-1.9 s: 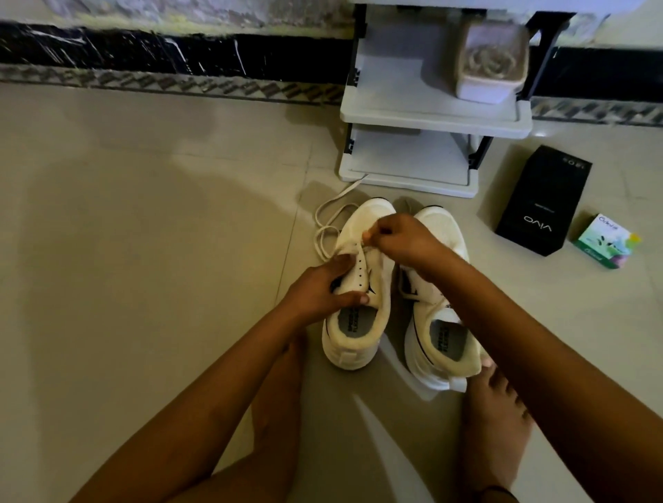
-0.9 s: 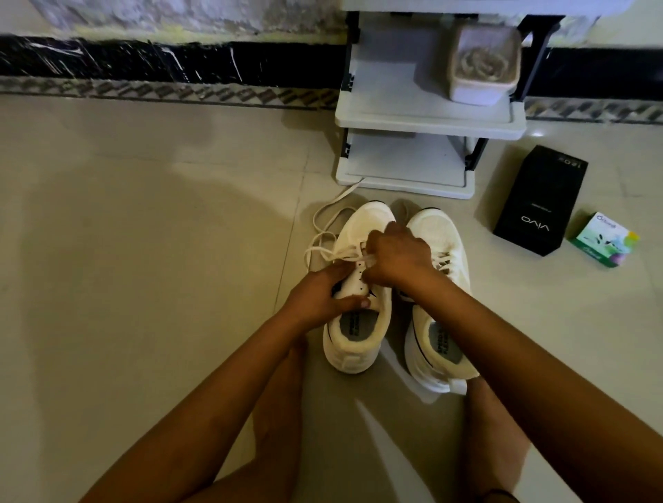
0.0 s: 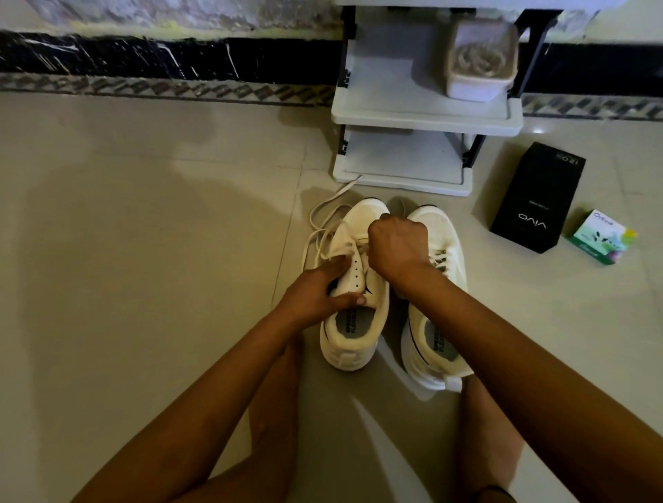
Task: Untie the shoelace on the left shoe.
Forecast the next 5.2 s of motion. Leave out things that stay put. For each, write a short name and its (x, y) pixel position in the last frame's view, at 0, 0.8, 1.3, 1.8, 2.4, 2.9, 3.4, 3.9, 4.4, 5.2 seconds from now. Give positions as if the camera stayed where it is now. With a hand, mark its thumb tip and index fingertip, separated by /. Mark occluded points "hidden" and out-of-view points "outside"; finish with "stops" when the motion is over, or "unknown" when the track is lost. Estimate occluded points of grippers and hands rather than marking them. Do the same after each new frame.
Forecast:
white shoelace: (329, 230) (330, 223) (336, 214) (328, 215) (332, 208) (347, 247) (356, 254) (368, 247) (380, 246) (389, 238)
left hand: (364, 296)/(349, 249) (329, 267)/(333, 265) (347, 259)/(356, 236) (353, 265)/(354, 239) (348, 250)/(345, 246) (345, 256)/(345, 246) (356, 266)/(357, 246) (363, 250)/(362, 246) (364, 253)/(361, 249) (372, 246)/(377, 236)
right hand: (377, 239)/(377, 235) (367, 281)/(374, 231) (346, 296)/(377, 242) (346, 291)/(374, 241) (339, 295)/(369, 247) stops

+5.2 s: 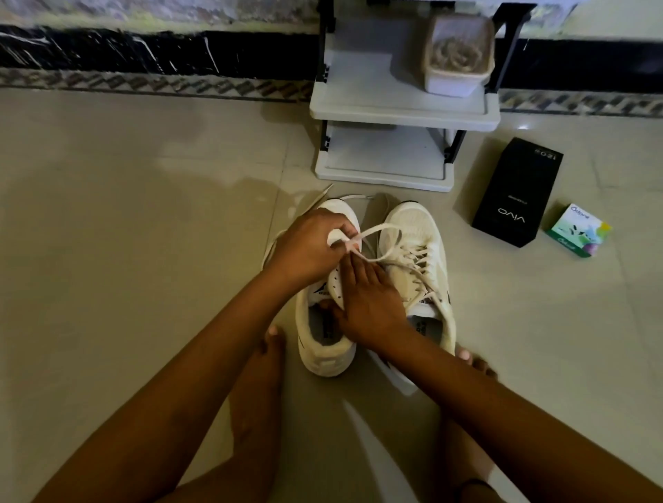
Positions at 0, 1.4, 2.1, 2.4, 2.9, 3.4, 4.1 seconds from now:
white shoelace: (368, 234) (357, 244) (356, 246) (363, 243) (360, 256) (361, 247) (358, 245)
left hand: (351, 242)/(356, 233) (334, 257)/(335, 246) (321, 261)/(328, 246) (324, 248)/(326, 247) (315, 258)/(322, 253) (321, 258)/(334, 245) (314, 258)/(325, 241)

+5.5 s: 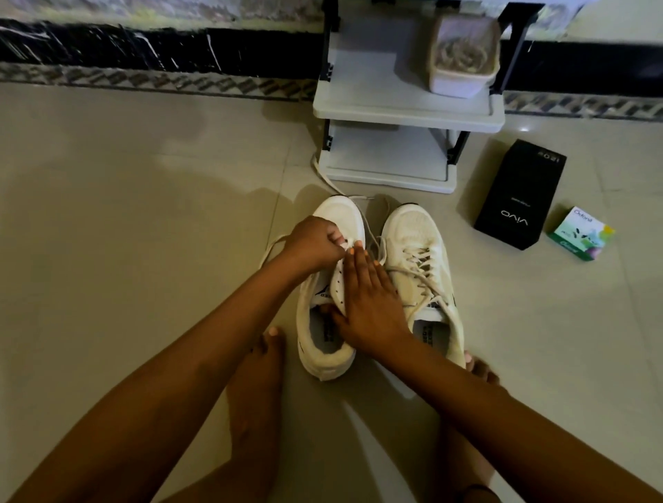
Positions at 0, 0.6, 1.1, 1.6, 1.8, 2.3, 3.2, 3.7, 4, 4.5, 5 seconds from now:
white shoelace: (367, 230) (368, 232) (367, 231) (368, 233) (369, 234) (370, 235) (367, 232) (366, 238) (371, 227) (373, 249) (370, 264)
left hand: (341, 247)/(341, 251) (332, 242)/(333, 242) (330, 243)/(327, 245) (333, 246)/(330, 239) (332, 243)/(322, 233) (337, 237)/(328, 227) (358, 248)/(360, 246) (329, 246)/(329, 244) (342, 248)/(342, 241) (337, 251)/(337, 250) (332, 242)/(329, 242)

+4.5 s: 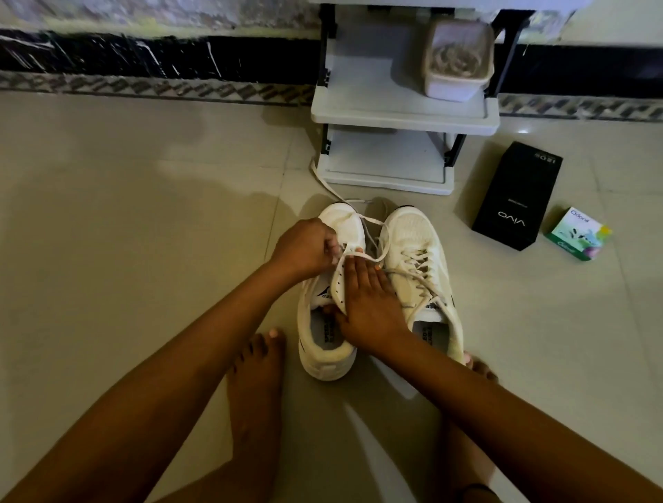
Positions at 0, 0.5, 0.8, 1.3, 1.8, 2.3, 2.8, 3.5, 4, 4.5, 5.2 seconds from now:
white shoelace: (371, 251) (368, 266) (366, 251) (373, 264) (372, 263) (367, 245) (373, 252) (375, 256) (377, 250) stops
left hand: (335, 253)/(336, 252) (331, 244)/(328, 244) (347, 252)/(347, 246) (332, 251)/(332, 251) (329, 252)/(330, 249) (356, 230)/(358, 217) (337, 246)/(331, 248) (342, 243)/(330, 243) (327, 263)/(332, 242) (340, 242)/(336, 243) (334, 246)/(332, 249)

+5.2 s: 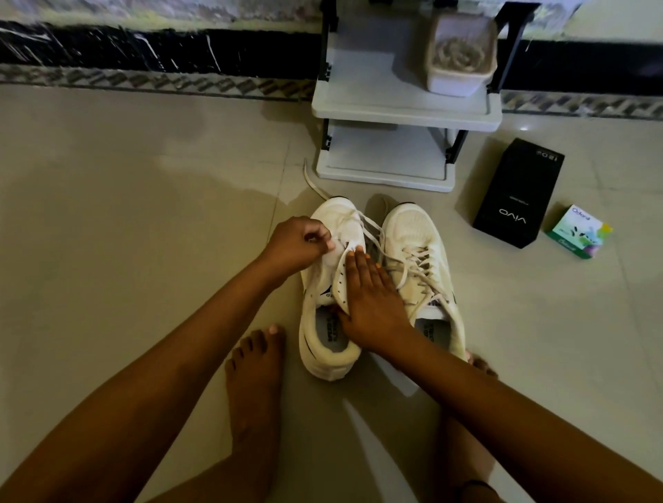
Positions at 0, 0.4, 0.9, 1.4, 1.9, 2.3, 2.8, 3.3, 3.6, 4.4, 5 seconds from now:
white shoelace: (379, 249) (395, 262) (361, 241) (356, 229) (364, 256) (365, 251) (370, 255) (364, 208) (367, 234) (364, 182) (361, 219)
left hand: (334, 243)/(333, 245) (398, 255)/(398, 257) (325, 284)/(318, 236) (334, 294)/(314, 255) (340, 294)/(318, 256) (339, 293)/(319, 252) (338, 293)/(315, 246) stops
right hand: (326, 301)/(350, 245) (322, 294)/(338, 261) (351, 261)/(355, 257) (354, 195)/(347, 194) (368, 225)/(365, 234) (364, 268)/(354, 227) (383, 256)/(375, 244) (369, 162)/(361, 173) (364, 205)/(365, 194) (369, 146)/(364, 154) (344, 213)/(352, 221)

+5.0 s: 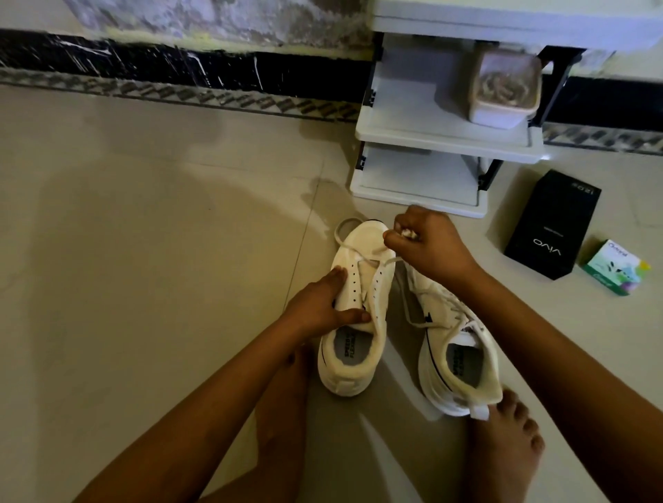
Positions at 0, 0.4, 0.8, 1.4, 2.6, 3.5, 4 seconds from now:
white shoelace: (398, 241) (399, 239) (394, 258) (447, 191) (437, 187) (438, 204) (394, 257)
right hand: (384, 234)/(392, 242) (391, 227)/(398, 223) (391, 259)/(395, 249) (429, 173)/(424, 187) (413, 174)/(412, 184) (422, 192)/(416, 202) (388, 265)/(390, 253)

